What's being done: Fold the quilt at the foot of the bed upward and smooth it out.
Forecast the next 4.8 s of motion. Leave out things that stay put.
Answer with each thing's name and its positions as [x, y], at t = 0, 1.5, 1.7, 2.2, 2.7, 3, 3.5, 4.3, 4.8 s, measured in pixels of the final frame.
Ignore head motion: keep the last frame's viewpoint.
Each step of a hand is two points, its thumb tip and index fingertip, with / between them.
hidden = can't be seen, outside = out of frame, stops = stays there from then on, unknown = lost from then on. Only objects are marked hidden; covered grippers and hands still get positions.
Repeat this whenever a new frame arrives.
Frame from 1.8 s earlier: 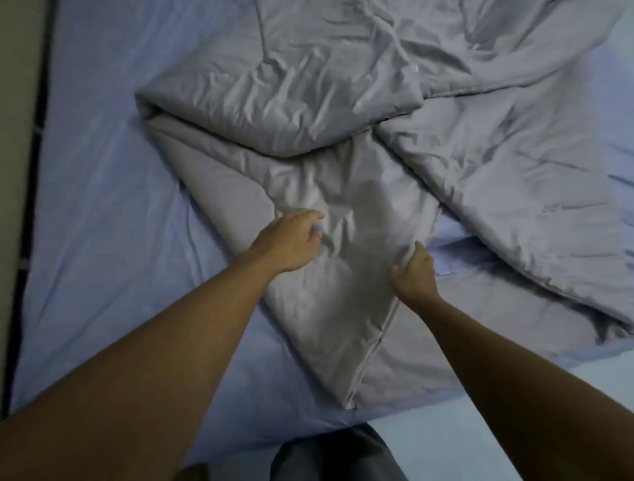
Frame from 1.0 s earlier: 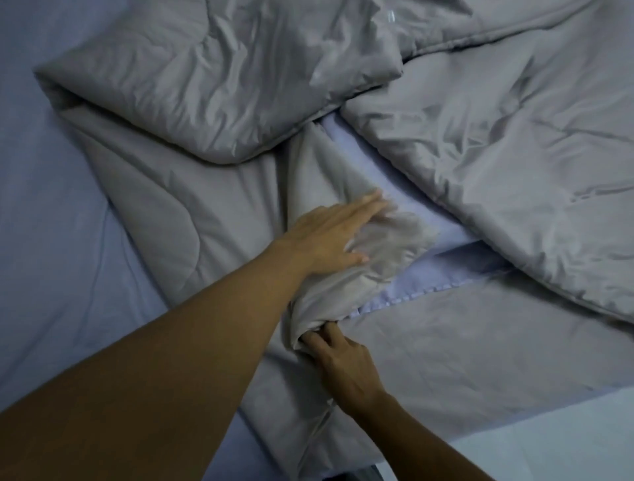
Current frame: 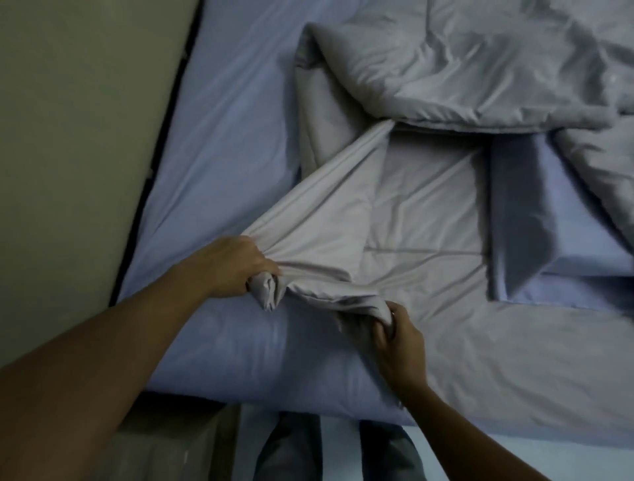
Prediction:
grey quilt: [446, 188] [278, 256] [296, 250] [422, 186] [422, 186] [422, 186] [422, 186] [422, 186] [459, 181]
left hand: [245, 279]/[273, 284] [150, 300]/[137, 283] [156, 309]/[143, 291] [309, 370]/[307, 340] outside/[628, 422] outside outside outside outside
right hand: [376, 322]/[380, 308] [268, 370]/[250, 343] [267, 366]/[253, 338] [390, 406]/[381, 365] outside outside outside outside outside

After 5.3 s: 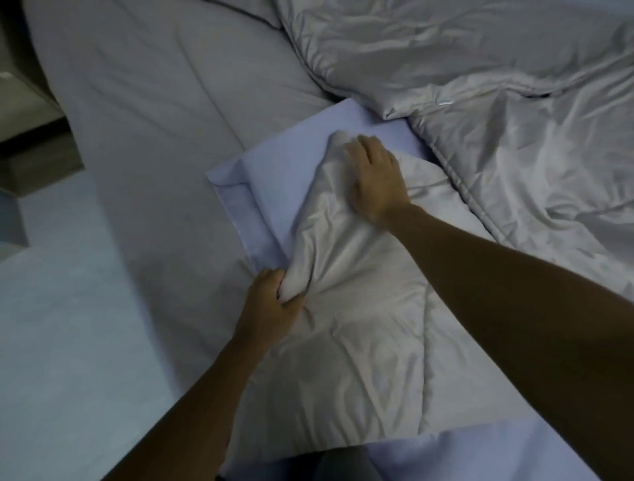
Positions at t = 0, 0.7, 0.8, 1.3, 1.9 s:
grey quilt: [357, 228] [368, 253] [373, 272] [373, 263] [381, 281]
left hand: [298, 293]/[286, 292] outside/[274, 448] outside outside outside
right hand: [359, 187]/[355, 147] [376, 361]/[388, 323] [387, 434]/[408, 378] outside outside

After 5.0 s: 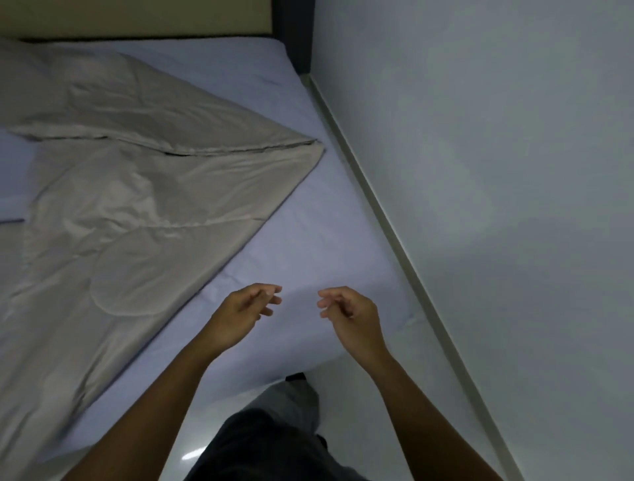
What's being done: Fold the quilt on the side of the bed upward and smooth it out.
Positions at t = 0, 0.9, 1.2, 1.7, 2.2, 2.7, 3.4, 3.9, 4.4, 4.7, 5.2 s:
grey quilt: [109, 208] [109, 208] [109, 208] [113, 238] [87, 247] [88, 241] [125, 252] [196, 277] [175, 242] stops
left hand: [269, 290]/[280, 288] [68, 162]/[84, 169] [46, 173]/[47, 176] [75, 224]/[67, 229] [105, 237]/[95, 240] [149, 285]/[152, 282] [293, 340]/[270, 309] [374, 414]/[364, 387] [409, 445]/[397, 418] [435, 376]/[432, 362] [491, 228]/[484, 223]
right hand: [334, 303]/[322, 298] [143, 163]/[124, 160] [86, 156]/[70, 155] [69, 176]/[54, 149] [112, 199]/[115, 197] [198, 222]/[198, 219] [306, 274]/[306, 281] [407, 375]/[400, 366] [460, 436]/[454, 438] [477, 381]/[472, 381] [519, 245]/[517, 241]

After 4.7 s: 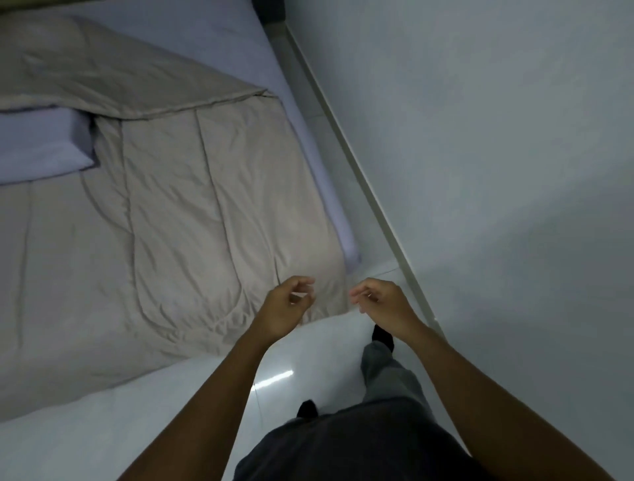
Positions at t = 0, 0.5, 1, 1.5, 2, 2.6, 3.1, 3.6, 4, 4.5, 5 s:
grey quilt: [139, 208] [139, 208] [139, 208] [139, 208] [139, 208] [139, 208] [139, 208] [123, 168] [131, 158] [131, 136] [140, 65]
left hand: [313, 295]/[315, 283] [385, 148]/[382, 145] [347, 61]/[344, 59] outside outside outside [126, 55]/[123, 70] [119, 80]/[122, 96] [153, 73]/[154, 77] [152, 50]/[142, 49] outside
right hand: [361, 299]/[351, 298] [422, 167]/[416, 161] [379, 62]/[371, 57] outside outside outside [126, 31]/[119, 30] [98, 67]/[85, 67] [61, 83]/[30, 81] [103, 55]/[92, 56] outside

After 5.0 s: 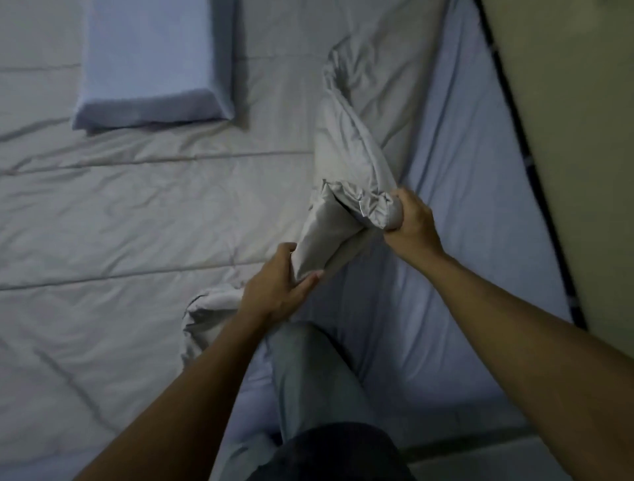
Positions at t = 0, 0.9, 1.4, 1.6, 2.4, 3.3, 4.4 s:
grey quilt: [198, 188] [402, 206] [479, 240] [511, 250] [508, 295] [501, 284] [446, 251]
left hand: [320, 270]/[299, 249] [501, 393]/[489, 383] [517, 375]/[524, 379] [534, 339]/[541, 344] [566, 289]/[562, 289] [556, 257]/[564, 249] [455, 343]/[453, 315]
right hand: [388, 225]/[387, 204] outside [624, 385]/outside [601, 382]/[610, 377] [578, 362]/[570, 361] [585, 367]/[583, 372] [517, 391]/[515, 397]

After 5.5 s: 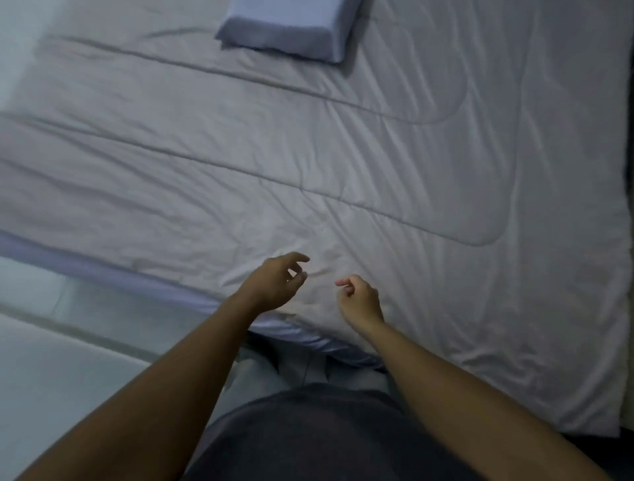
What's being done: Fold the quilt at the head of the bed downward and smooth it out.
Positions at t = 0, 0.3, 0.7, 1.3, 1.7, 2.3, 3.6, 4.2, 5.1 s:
grey quilt: [337, 149] [337, 149] [337, 149] [337, 149] [34, 143] [11, 152] [9, 147] [172, 91] [172, 91]
left hand: [306, 274]/[308, 260] [165, 274]/[172, 264] outside/[5, 260] outside outside outside outside outside outside
right hand: [349, 291]/[338, 287] [231, 285]/[220, 286] [89, 266]/[83, 271] [18, 232]/[16, 227] [24, 241]/[30, 227] [18, 248]/[14, 244] [9, 272]/[18, 242] outside outside

